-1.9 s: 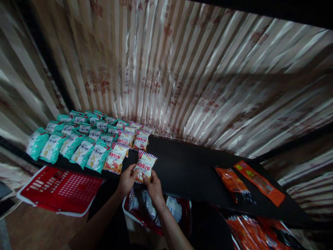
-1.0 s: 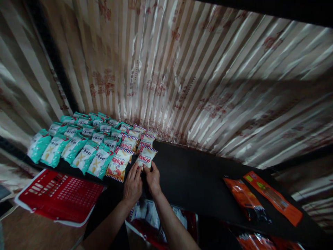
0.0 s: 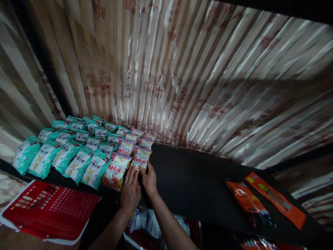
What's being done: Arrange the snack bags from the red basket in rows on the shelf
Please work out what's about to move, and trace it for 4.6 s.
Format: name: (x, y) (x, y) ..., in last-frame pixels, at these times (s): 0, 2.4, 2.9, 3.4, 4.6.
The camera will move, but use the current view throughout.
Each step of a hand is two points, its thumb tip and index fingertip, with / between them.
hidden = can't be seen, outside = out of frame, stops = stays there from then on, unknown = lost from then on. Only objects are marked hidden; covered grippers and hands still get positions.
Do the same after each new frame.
cream and red snack bag with striped edges: hidden (178, 229) (176, 229) (165, 232) (160, 243)
left hand: (135, 183)/(139, 170) (169, 245)/(168, 242) (172, 239)/(171, 242) (154, 237)/(157, 238) (142, 228)/(141, 234)
right hand: (142, 168)/(145, 161) (182, 239)/(182, 226) (179, 240)/(179, 227) (178, 244)/(175, 232) outside/(173, 247)

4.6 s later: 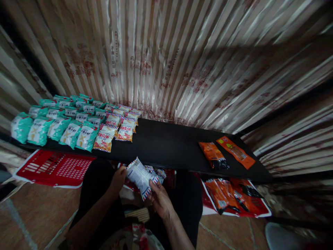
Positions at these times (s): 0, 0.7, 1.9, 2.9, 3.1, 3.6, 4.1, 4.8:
cream and red snack bag with striped edges: (140, 177) (137, 170) (136, 169) (133, 172) (133, 172) (134, 174) (132, 182) (136, 180)
left hand: (128, 171)/(127, 174) (131, 164)/(133, 169) (127, 167)/(128, 165) unknown
right hand: (151, 181)/(150, 179) (143, 175)/(146, 174) (138, 175)/(140, 169) (137, 180)/(136, 172) (138, 180)/(137, 172) (138, 178)/(137, 170) (136, 186)/(132, 170) (139, 177)/(138, 172)

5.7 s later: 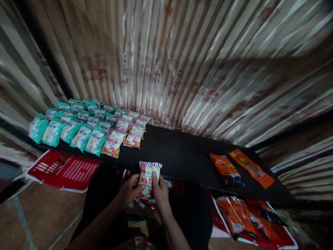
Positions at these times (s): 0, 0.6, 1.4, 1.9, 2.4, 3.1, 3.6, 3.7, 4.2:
cream and red snack bag with striped edges: (149, 179) (143, 170) (137, 153) (133, 146) (131, 144) stops
left hand: (146, 186)/(144, 177) (137, 178)/(138, 170) (127, 165)/(128, 156) (125, 168)/(130, 157) (125, 167)/(129, 156) (125, 167)/(128, 154) (125, 167)/(128, 155) (125, 167)/(129, 155) (126, 169)/(130, 159)
right hand: (154, 173)/(151, 176) (147, 171)/(146, 169) (137, 159)/(140, 156) (134, 152)/(137, 151) (132, 151)/(135, 148) (131, 152)/(135, 148) (132, 153)/(136, 148) (132, 154)/(135, 149) (140, 159)/(142, 154)

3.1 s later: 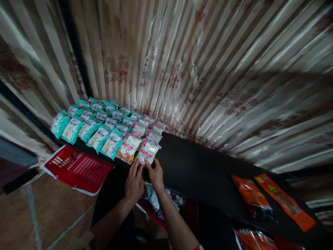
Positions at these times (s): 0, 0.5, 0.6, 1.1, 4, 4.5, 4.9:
left hand: (139, 177)/(144, 164) (139, 177)/(144, 165) (139, 177)/(145, 165) (140, 180)/(146, 169) (165, 241)/(167, 236) (165, 241)/(168, 237) (160, 216)/(162, 209)
right hand: (147, 161)/(150, 157) (148, 163)/(151, 158) (148, 164)/(151, 158) (156, 172)/(158, 166) unknown

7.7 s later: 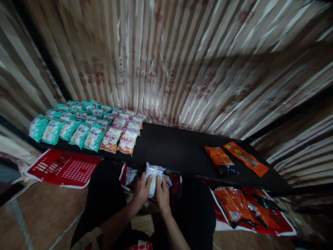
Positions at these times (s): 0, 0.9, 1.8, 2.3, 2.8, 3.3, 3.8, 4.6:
cream and red snack bag with striped edges: (153, 180) (154, 176) (160, 174) (164, 169) (165, 165) (163, 162) (162, 164) (164, 163)
left hand: (149, 176)/(149, 174) (146, 168)/(149, 172) (151, 170)/(156, 165) (159, 168)/(160, 162) (164, 164)/(161, 157) (167, 161)/(163, 161) (165, 156)/(163, 159) (166, 154)/(165, 157)
right hand: (159, 177)/(156, 175) (155, 181)/(156, 174) (160, 179)/(159, 174) (164, 174)/(164, 169) (164, 174)/(168, 163) (161, 177)/(165, 163) (170, 171)/(168, 162) (170, 166)/(167, 166)

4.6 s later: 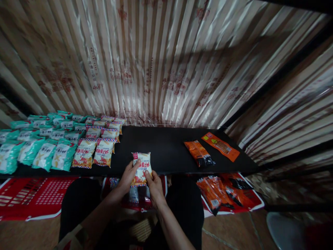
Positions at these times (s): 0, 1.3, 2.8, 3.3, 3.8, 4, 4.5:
cream and red snack bag with striped edges: (141, 169) (144, 153) (138, 132) (135, 128) (132, 125) stops
left hand: (141, 160)/(142, 162) (143, 154)/(142, 154) (133, 141)/(131, 134) (132, 139)/(133, 132) stops

